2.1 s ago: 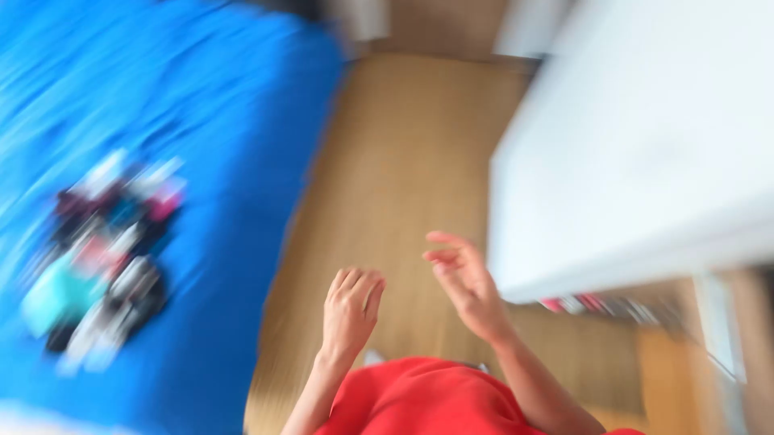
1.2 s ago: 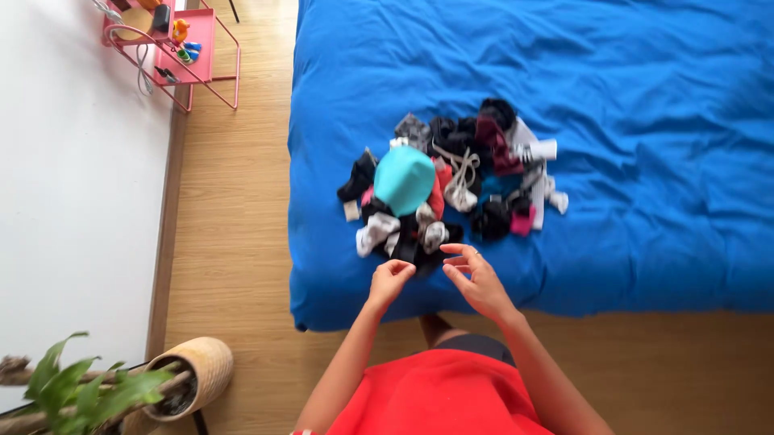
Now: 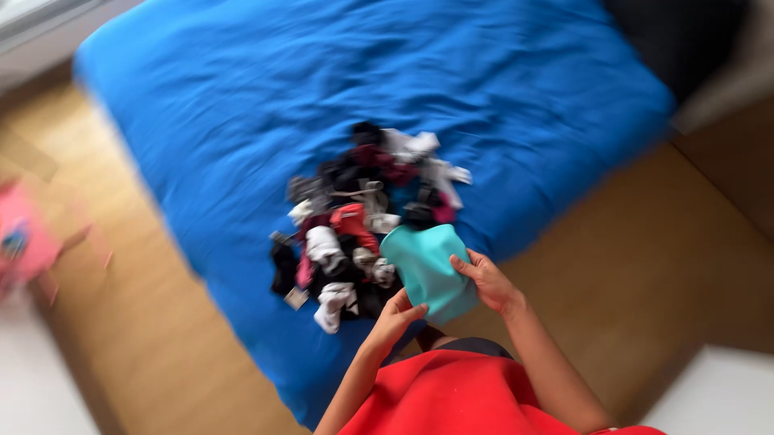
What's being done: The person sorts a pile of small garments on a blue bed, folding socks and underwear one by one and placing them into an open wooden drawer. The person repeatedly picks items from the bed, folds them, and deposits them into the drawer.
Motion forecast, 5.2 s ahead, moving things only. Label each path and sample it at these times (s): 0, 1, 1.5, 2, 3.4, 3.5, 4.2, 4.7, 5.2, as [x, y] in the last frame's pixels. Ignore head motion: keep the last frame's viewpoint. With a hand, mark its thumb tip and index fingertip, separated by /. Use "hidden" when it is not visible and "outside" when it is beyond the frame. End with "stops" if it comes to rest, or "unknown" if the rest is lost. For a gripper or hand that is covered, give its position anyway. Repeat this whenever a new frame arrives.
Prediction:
turquoise swim cap: [429, 271] outside outside outside outside outside outside outside outside
left hand: [426, 305]/[423, 289] outside outside outside outside outside outside outside outside
right hand: [447, 255]/[442, 256] outside outside outside outside outside outside outside outside

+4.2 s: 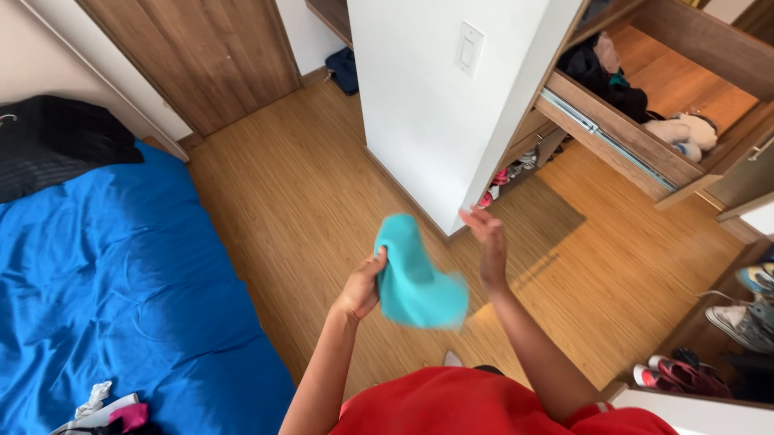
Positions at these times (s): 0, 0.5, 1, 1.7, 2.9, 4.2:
turquoise swim cap: [416, 278] [401, 278] [399, 251] [418, 287] [603, 229] outside
left hand: [387, 246]/[403, 246] [399, 235]/[405, 260] [355, 242]/[403, 234] [384, 266]/[406, 248] [531, 252]/[539, 220] [754, 83]/[729, 68]
right hand: [480, 234]/[457, 218] [406, 260]/[422, 218] [390, 311]/[396, 308] [375, 351]/[376, 311] [625, 266]/[647, 239] [759, 107]/[753, 104]

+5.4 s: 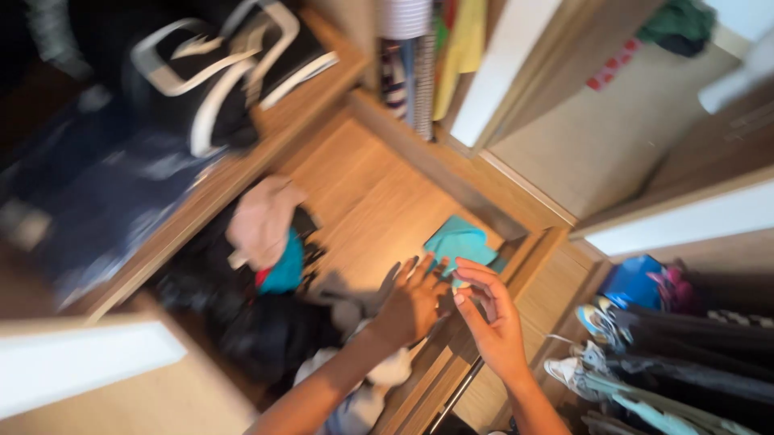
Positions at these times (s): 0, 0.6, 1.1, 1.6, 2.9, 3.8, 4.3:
left hand: [441, 314]/[450, 280] outside outside outside outside outside outside
right hand: [458, 299]/[457, 277] outside outside outside outside outside outside

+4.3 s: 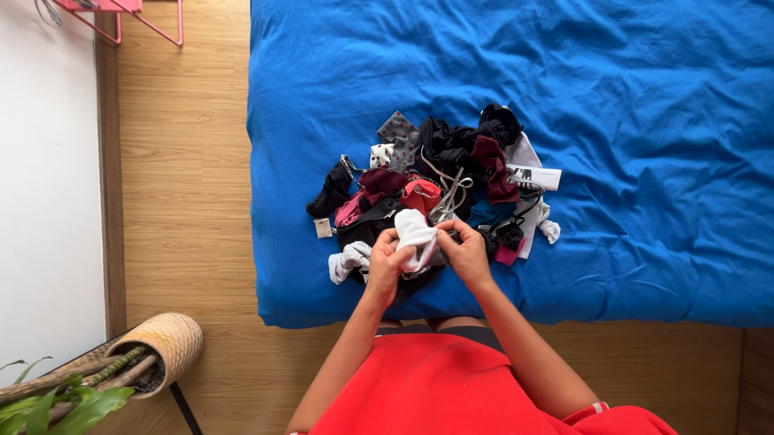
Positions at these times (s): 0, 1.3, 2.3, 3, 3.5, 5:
white sock: [416, 238] [460, 299] outside outside outside outside
left hand: [413, 248]/[406, 233] [464, 292]/[453, 299] outside outside outside outside
right hand: [438, 235]/[434, 230] [483, 276]/[484, 268] outside outside outside outside

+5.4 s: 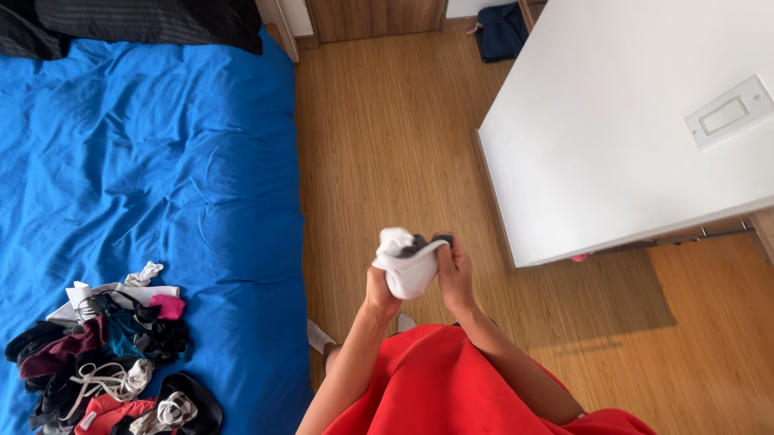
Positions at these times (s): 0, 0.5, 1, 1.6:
white sock: [406, 265] [450, 282] [573, 307] outside
left hand: [399, 249]/[409, 246] [436, 266]/[432, 264] [551, 290]/[553, 284] outside
right hand: [441, 243]/[433, 247] [472, 261]/[463, 259] [588, 298]/[583, 297] outside

